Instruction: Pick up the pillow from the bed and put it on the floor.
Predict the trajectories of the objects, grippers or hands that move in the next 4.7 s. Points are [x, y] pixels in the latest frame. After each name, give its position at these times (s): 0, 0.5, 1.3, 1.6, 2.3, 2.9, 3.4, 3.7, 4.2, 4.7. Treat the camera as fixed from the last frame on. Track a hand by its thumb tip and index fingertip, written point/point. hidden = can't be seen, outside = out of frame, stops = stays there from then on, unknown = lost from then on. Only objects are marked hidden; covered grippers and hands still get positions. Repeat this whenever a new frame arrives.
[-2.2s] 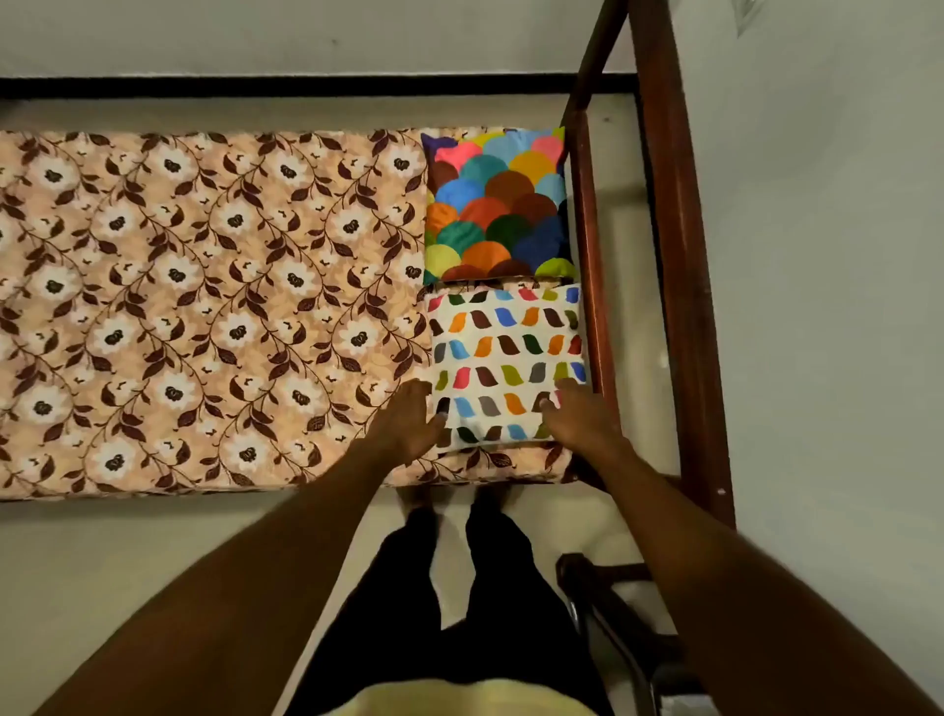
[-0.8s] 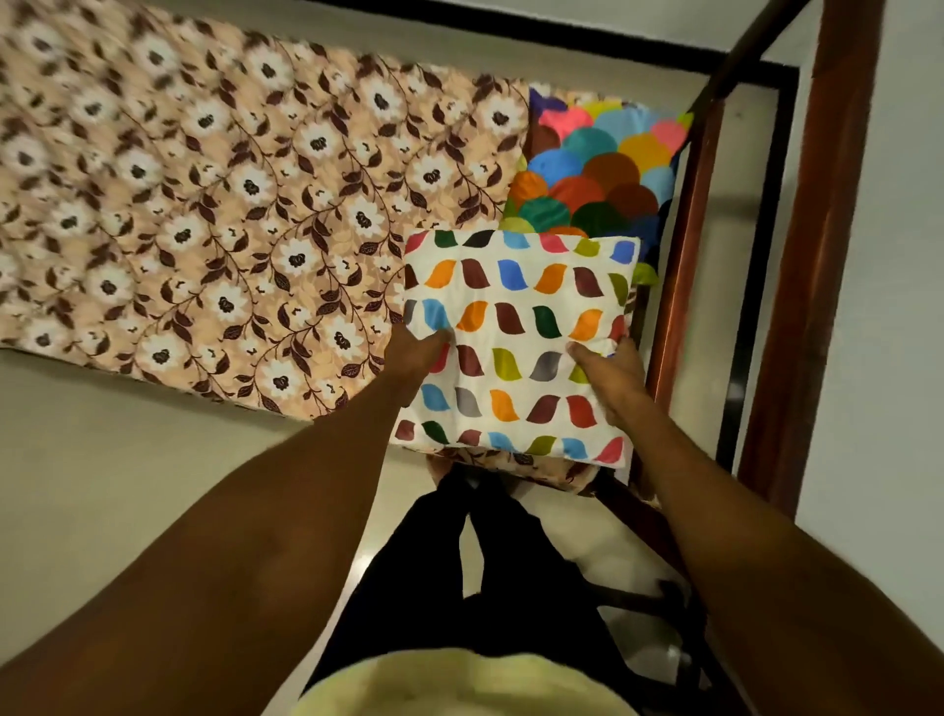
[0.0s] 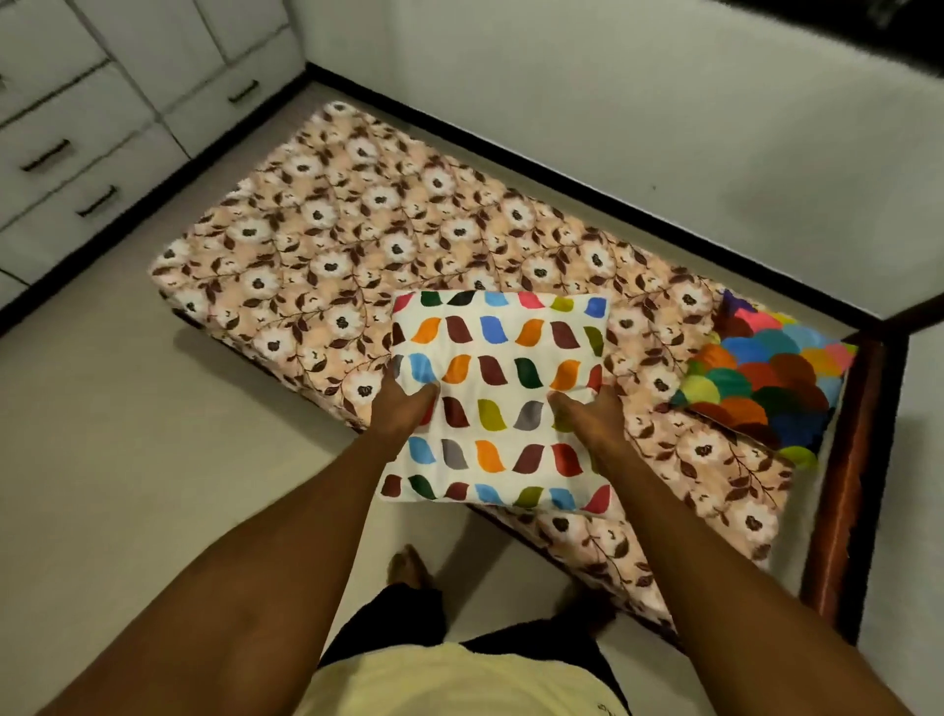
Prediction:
white pillow with colorful leaf print: [497, 396] [246, 330] [21, 215] outside outside [28, 124] [160, 206] [197, 229] stops
left hand: [437, 376]/[403, 371] [171, 329]/[154, 340] outside outside outside [23, 121]/[41, 128] [143, 200]/[154, 202] [164, 222]/[175, 221] [149, 217]/[160, 214] [47, 112]/[64, 108]
right hand: [550, 384]/[584, 379] [284, 300]/[330, 290] [34, 174]/[67, 179] outside outside/[24, 97] [23, 100]/[57, 111] [165, 204]/[179, 211] [195, 225]/[209, 230] [178, 214]/[210, 223] [55, 116]/[88, 114]

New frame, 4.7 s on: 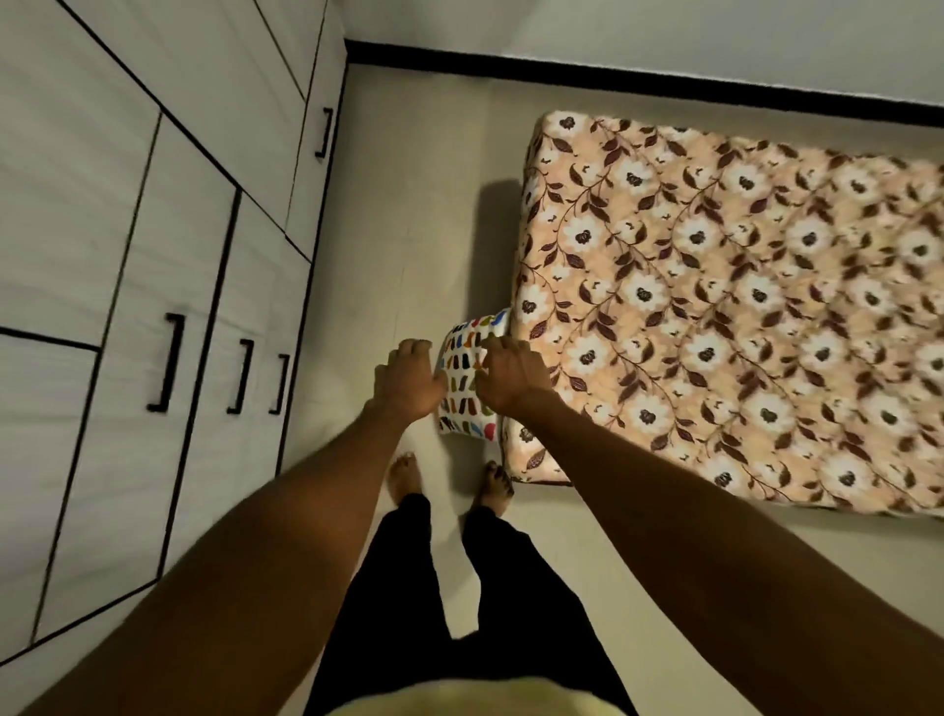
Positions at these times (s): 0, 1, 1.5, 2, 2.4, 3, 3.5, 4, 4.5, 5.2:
left hand: [446, 373]/[429, 348] [870, 553]/[844, 480] outside outside outside outside outside outside outside outside
right hand: [479, 379]/[493, 346] outside outside outside outside outside outside outside outside outside

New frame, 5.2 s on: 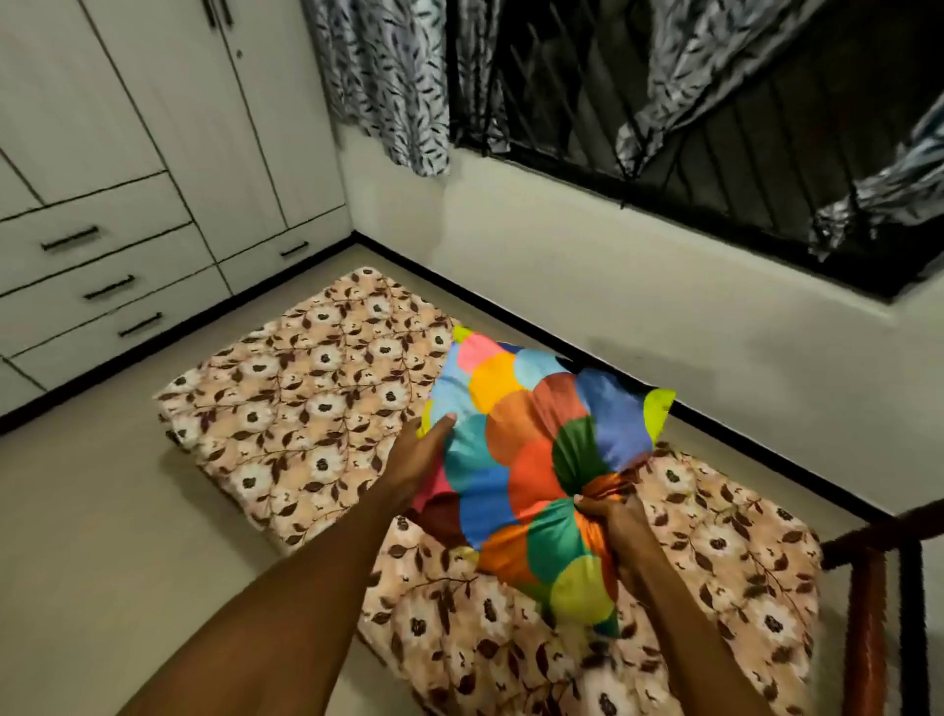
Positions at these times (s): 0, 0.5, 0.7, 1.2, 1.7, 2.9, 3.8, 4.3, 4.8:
multicolored scallop-pattern pillow: [531, 465] [271, 426] [180, 408] [51, 356] outside [174, 228] [284, 282] [306, 321] [306, 318]
left hand: [448, 417]/[443, 428] [155, 396]/[162, 409] [40, 391]/[55, 407] outside outside [140, 202]/[134, 212] [258, 266]/[269, 263] [272, 292]/[285, 286] [270, 295]/[283, 290]
right hand: [564, 508]/[563, 495] [290, 407]/[317, 385] [186, 372]/[217, 369] [66, 313]/[86, 308] outside/[25, 249] [152, 194]/[170, 184] [278, 263]/[293, 262] [300, 303]/[315, 307] [286, 300]/[309, 306]

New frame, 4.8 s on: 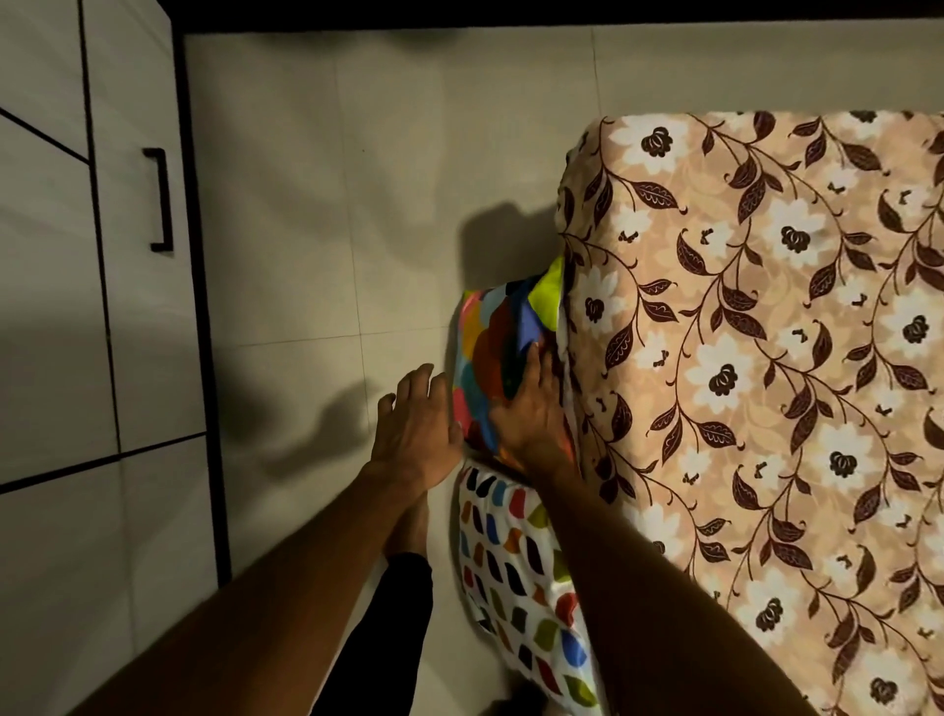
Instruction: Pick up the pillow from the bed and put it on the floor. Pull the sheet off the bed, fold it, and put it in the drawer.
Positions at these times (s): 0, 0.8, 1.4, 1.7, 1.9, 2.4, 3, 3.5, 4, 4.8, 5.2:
multicolored scallop-pattern pillow: [506, 362] [513, 393] [513, 393] [513, 393] [513, 393] [513, 393] [513, 393] hidden hidden hidden hidden
left hand: [457, 421]/[443, 373] [494, 564]/[440, 467] unknown
right hand: [488, 390]/[540, 348] [567, 565]/[598, 443] unknown

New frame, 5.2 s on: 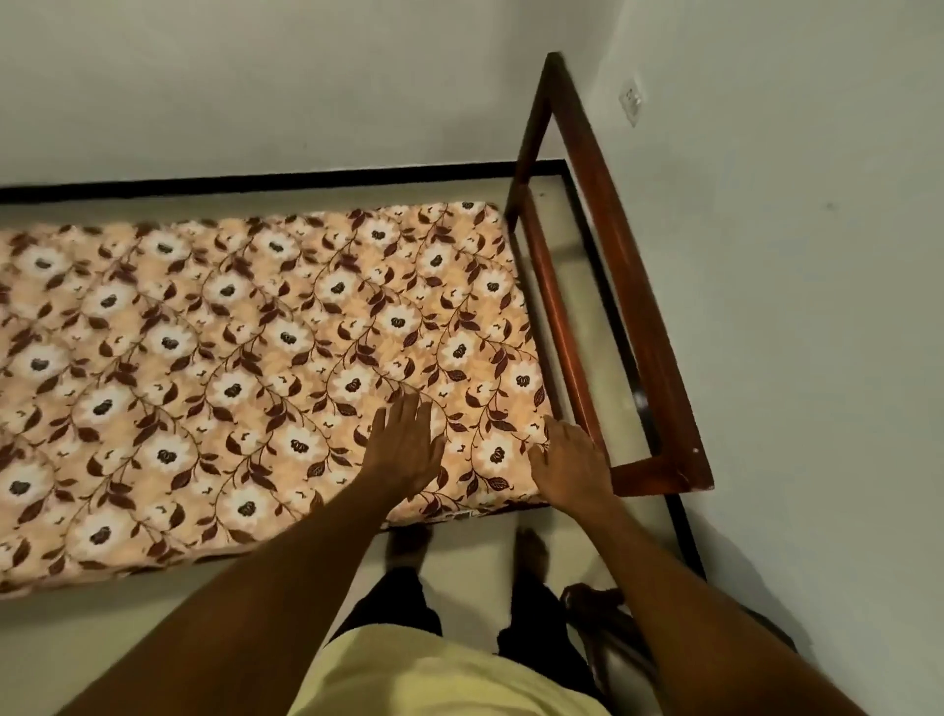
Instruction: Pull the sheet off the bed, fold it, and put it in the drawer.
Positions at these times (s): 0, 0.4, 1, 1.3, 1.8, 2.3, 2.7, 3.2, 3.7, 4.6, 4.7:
peach floral bed sheet: [243, 376] [243, 376] [243, 376] [405, 413] [383, 377] [326, 384] [106, 371] stops
left hand: [445, 437]/[423, 405] [497, 483]/[469, 458] [510, 494]/[497, 477] [505, 478]/[505, 475] [485, 432]/[482, 431] [471, 472]/[447, 452] [441, 501]/[406, 481] [241, 595]/[195, 578] outside outside outside
right hand: [533, 445]/[549, 427] [557, 465]/[563, 461] [556, 476]/[558, 478] [559, 465]/[560, 468] [548, 434]/[552, 431] [532, 444]/[528, 437] [504, 466]/[500, 440] [316, 525]/[316, 473] outside outside outside

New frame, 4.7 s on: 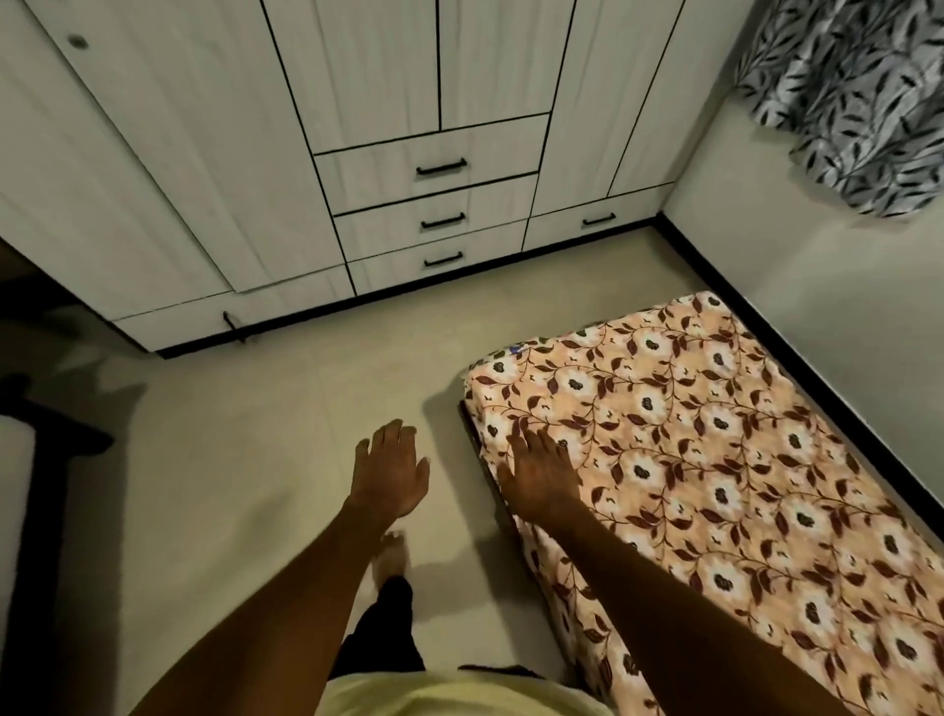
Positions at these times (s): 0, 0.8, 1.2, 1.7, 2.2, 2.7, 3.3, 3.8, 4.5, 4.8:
peach floral bed sheet: [715, 509] [715, 509] [715, 509] [595, 405] [617, 397] [684, 377] [713, 400] [717, 410] [696, 567] [696, 567]
left hand: [425, 459]/[410, 431] [461, 304]/[463, 292] [484, 323]/[490, 315] [487, 370]/[484, 365] [497, 351]/[495, 348] [539, 306]/[533, 298] [585, 306]/[585, 304] [544, 297]/[548, 300] [581, 175]/[589, 180] [606, 157]/[614, 163]
right hand: [499, 460]/[516, 431] [502, 326]/[514, 336] [507, 345]/[515, 353] [482, 383]/[492, 388] [501, 374]/[500, 377] [535, 334]/[533, 336] [590, 338]/[589, 346] [571, 337]/[571, 344] [588, 201]/[597, 219] [620, 182]/[628, 199]

